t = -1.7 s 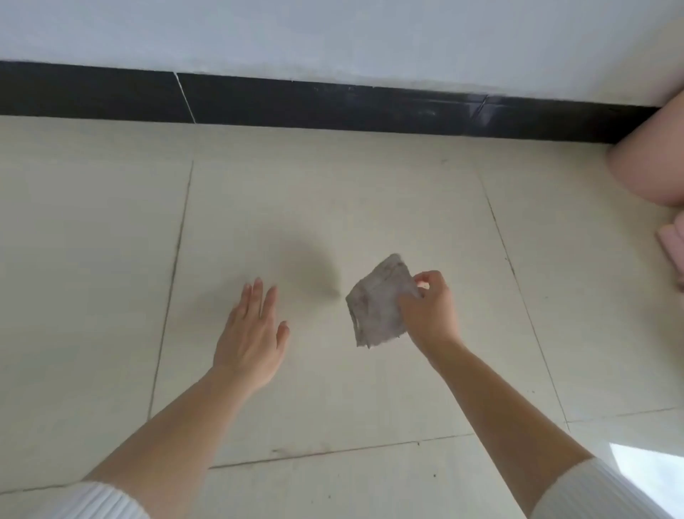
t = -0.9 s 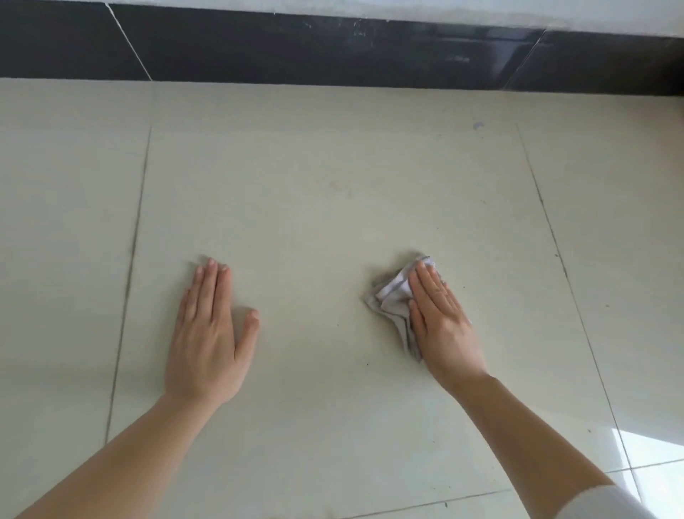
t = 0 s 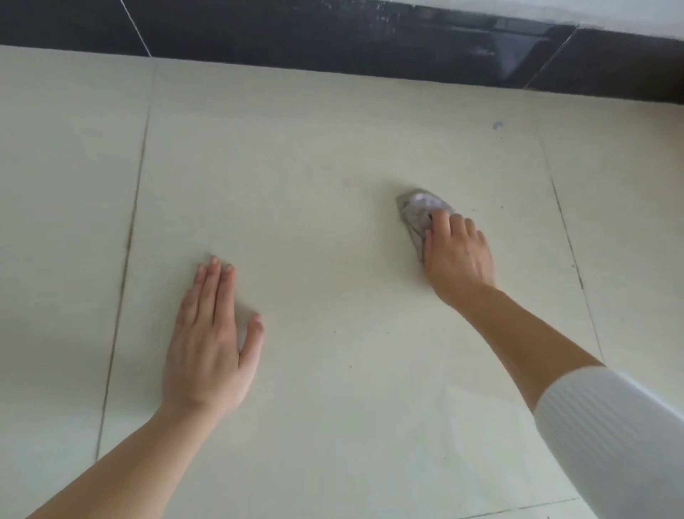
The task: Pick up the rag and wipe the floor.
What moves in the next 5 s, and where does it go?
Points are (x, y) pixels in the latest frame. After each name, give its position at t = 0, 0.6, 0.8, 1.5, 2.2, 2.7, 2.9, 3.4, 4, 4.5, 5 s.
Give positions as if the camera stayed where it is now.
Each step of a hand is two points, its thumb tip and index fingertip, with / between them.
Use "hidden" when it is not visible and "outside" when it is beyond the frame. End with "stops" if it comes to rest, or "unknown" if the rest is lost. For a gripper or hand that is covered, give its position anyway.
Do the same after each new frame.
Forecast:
gray cloth rag: (425, 218) (367, 215) (414, 152) (470, 204) (421, 370) (333, 352) (286, 504) (386, 247) (330, 237) (197, 445) (314, 136)
left hand: (254, 313)/(224, 268) (253, 314)/(223, 270) (253, 313)/(223, 271) (253, 312)/(225, 269) (252, 368)/(229, 318) (254, 368)/(230, 313) (251, 377)/(229, 317) (219, 385)/(202, 320) (122, 314)/(96, 277) stops
right hand: (434, 231)/(438, 222) (375, 224)/(359, 216) (406, 158)/(419, 144) (476, 228)/(479, 191) (461, 398)/(419, 363) (359, 384)/(328, 336) outside/(278, 510) (380, 269)/(385, 229) (339, 253)/(335, 222) (241, 454)/(191, 438) (302, 148)/(314, 127)

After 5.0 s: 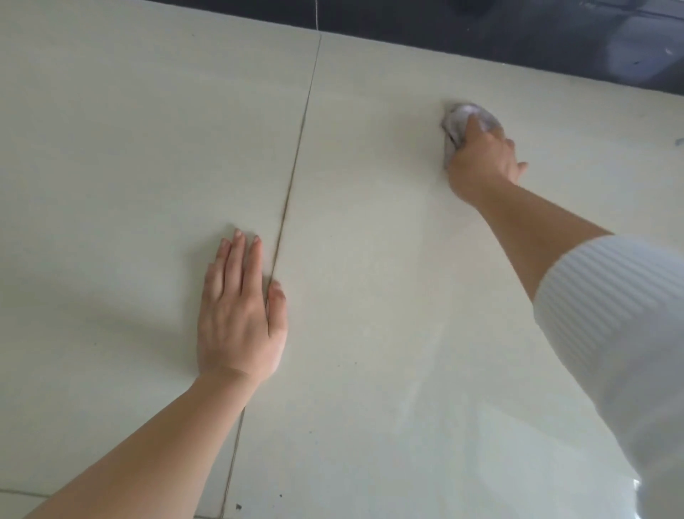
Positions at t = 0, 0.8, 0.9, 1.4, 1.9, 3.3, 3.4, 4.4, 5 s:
gray cloth rag: (468, 129) (356, 113) (320, 150) (332, 391) (460, 369) outside outside (558, 489) outside
left hand: (269, 282)/(248, 241) (270, 284)/(250, 241) (270, 285)/(250, 242) (269, 282)/(254, 242) (261, 329)/(247, 281) (271, 424)/(240, 377) (277, 433)/(243, 385) (296, 464)/(265, 409) (296, 461)/(266, 406)
right hand: (453, 141)/(467, 120) (353, 128)/(352, 109) (330, 161)/(308, 135) (376, 429)/(319, 386) (472, 391)/(458, 336) outside outside (557, 517)/(551, 462) outside

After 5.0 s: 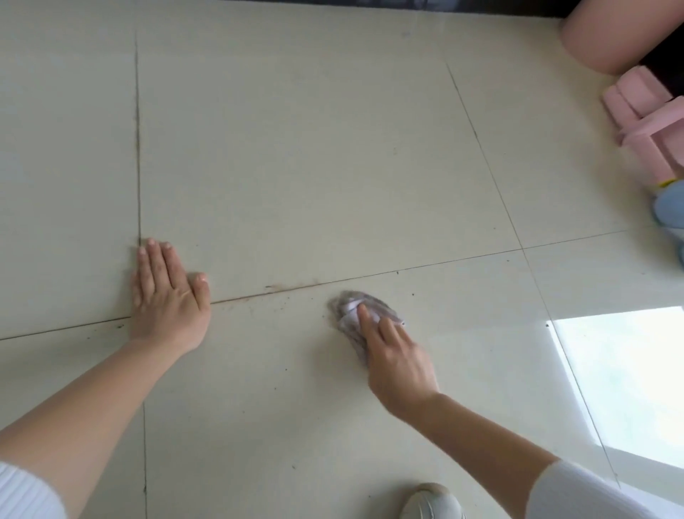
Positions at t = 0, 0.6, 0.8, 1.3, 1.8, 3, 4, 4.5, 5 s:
gray cloth rag: (364, 320) (411, 250) (318, 306) (304, 286) (236, 362) (175, 322) (92, 376) (241, 250) (48, 372)
left hand: (196, 276)/(162, 248) (199, 298)/(169, 264) (197, 300)/(171, 267) (153, 354)/(110, 314) (133, 345)/(114, 312) (39, 371)/(28, 312) (4, 351)/(10, 305) (3, 347)/(6, 301) outside
right hand: (378, 352)/(366, 316) (397, 259)/(414, 233) (330, 328)/(311, 286) (322, 296)/(291, 265) (276, 395)/(224, 369) (208, 338)/(156, 319) (139, 417)/(67, 374) (248, 265)/(242, 226) (80, 420)/(40, 368)

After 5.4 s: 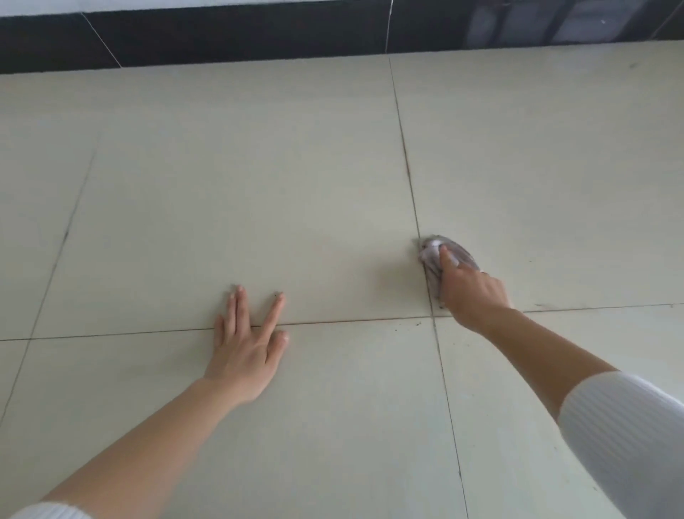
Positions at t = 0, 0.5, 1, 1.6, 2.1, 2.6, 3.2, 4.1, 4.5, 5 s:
gray cloth rag: (446, 264) (281, 341) (386, 216) (235, 387) (434, 200) (289, 260) (332, 173) (272, 183) (377, 102) (250, 187)
left hand: (282, 331)/(273, 291) (224, 321)/(190, 288) (213, 317)/(187, 287) (192, 302)/(190, 284) (227, 272)/(208, 248) (226, 206)/(210, 190) stops
right hand: (451, 274)/(444, 236) (294, 374)/(271, 337) (386, 227)/(389, 197) (255, 396)/(221, 388) (425, 211)/(440, 194) (311, 278)/(288, 258) (327, 190)/(329, 159) (289, 205)/(266, 180) (364, 107)/(378, 103) (267, 192)/(247, 188)

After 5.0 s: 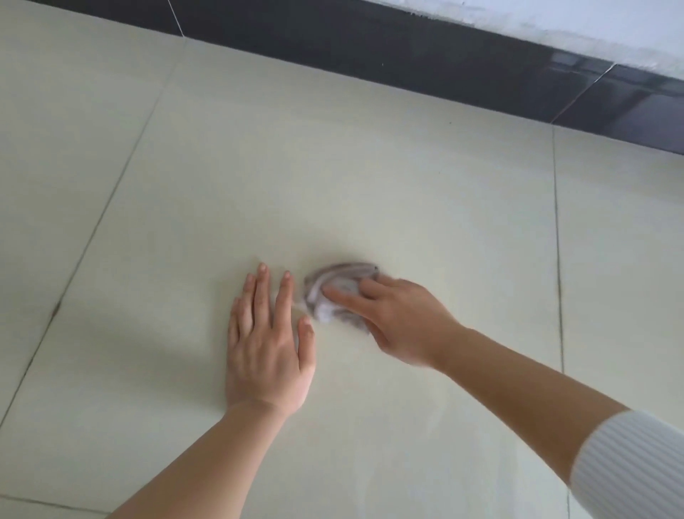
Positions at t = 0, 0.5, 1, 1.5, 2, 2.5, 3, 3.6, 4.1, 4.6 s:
gray cloth rag: (341, 294) (387, 196) (311, 375) (365, 168) (240, 336) (290, 173) (196, 381) (417, 339) outside outside
left hand: (298, 319)/(280, 277) (301, 320)/(284, 277) (161, 312)/(143, 272) (145, 310)/(136, 268) (146, 311)/(138, 270) (145, 311)/(134, 268) (132, 305)/(129, 270) (157, 395)/(142, 346) (167, 510)/(145, 447) outside/(130, 499)
right hand: (366, 314)/(334, 291) (377, 207)/(379, 176) (349, 423)/(302, 371) (351, 176)/(366, 145) (266, 376)/(228, 326) (286, 190)/(285, 150) (233, 411)/(174, 373) (412, 358)/(416, 313) outside outside/(394, 517)

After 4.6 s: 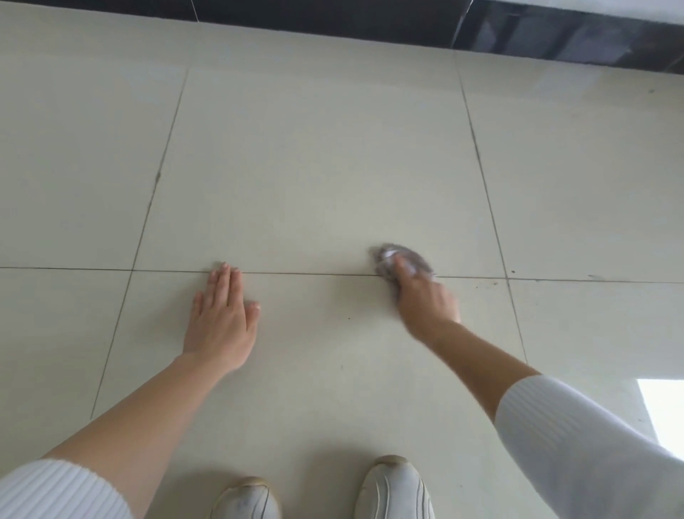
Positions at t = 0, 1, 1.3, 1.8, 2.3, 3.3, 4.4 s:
gray cloth rag: (402, 268) (334, 369) (409, 320) (321, 343) (369, 226) (152, 308) (138, 395)
left hand: (251, 300)/(231, 268) (260, 301)/(232, 270) (256, 303)/(233, 269) (250, 300)/(233, 266) (195, 322)/(181, 285) (84, 337)/(70, 296) (84, 294)/(95, 252)
right hand: (403, 282)/(394, 257) (354, 414)/(331, 358) (408, 336)/(407, 300) (334, 371)/(311, 329) (365, 237)/(372, 209) (167, 329)/(143, 291) (174, 412)/(139, 378)

